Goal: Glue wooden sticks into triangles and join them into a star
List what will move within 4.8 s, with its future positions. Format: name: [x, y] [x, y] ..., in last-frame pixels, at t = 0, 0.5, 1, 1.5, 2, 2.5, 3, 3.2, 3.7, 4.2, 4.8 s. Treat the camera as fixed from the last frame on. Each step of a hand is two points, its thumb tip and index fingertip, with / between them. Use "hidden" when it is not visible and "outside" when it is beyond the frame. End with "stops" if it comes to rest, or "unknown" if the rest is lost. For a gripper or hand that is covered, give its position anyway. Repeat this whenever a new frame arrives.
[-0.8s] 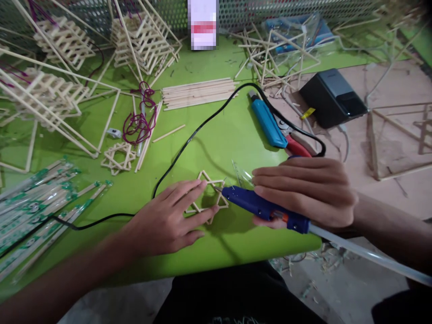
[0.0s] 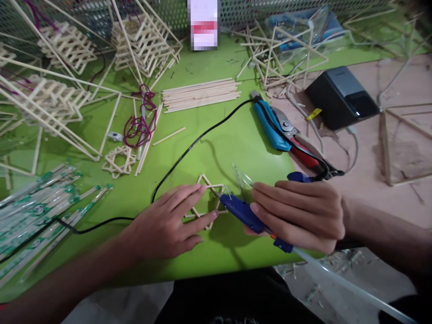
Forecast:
blue hot glue gun: [257, 221] [252, 218] [251, 218] [253, 208] [249, 193] [251, 213] [248, 215] [256, 212] [259, 211] [247, 151] [234, 154]
right hand: [252, 222]/[258, 209] [248, 220]/[255, 210] [245, 220]/[252, 207] [242, 213]/[251, 198] [236, 207]/[249, 185] [243, 218]/[251, 203] [244, 219]/[252, 207] [250, 216]/[255, 200] [251, 212]/[259, 200] [233, 155]/[248, 149] [216, 157]/[238, 150]

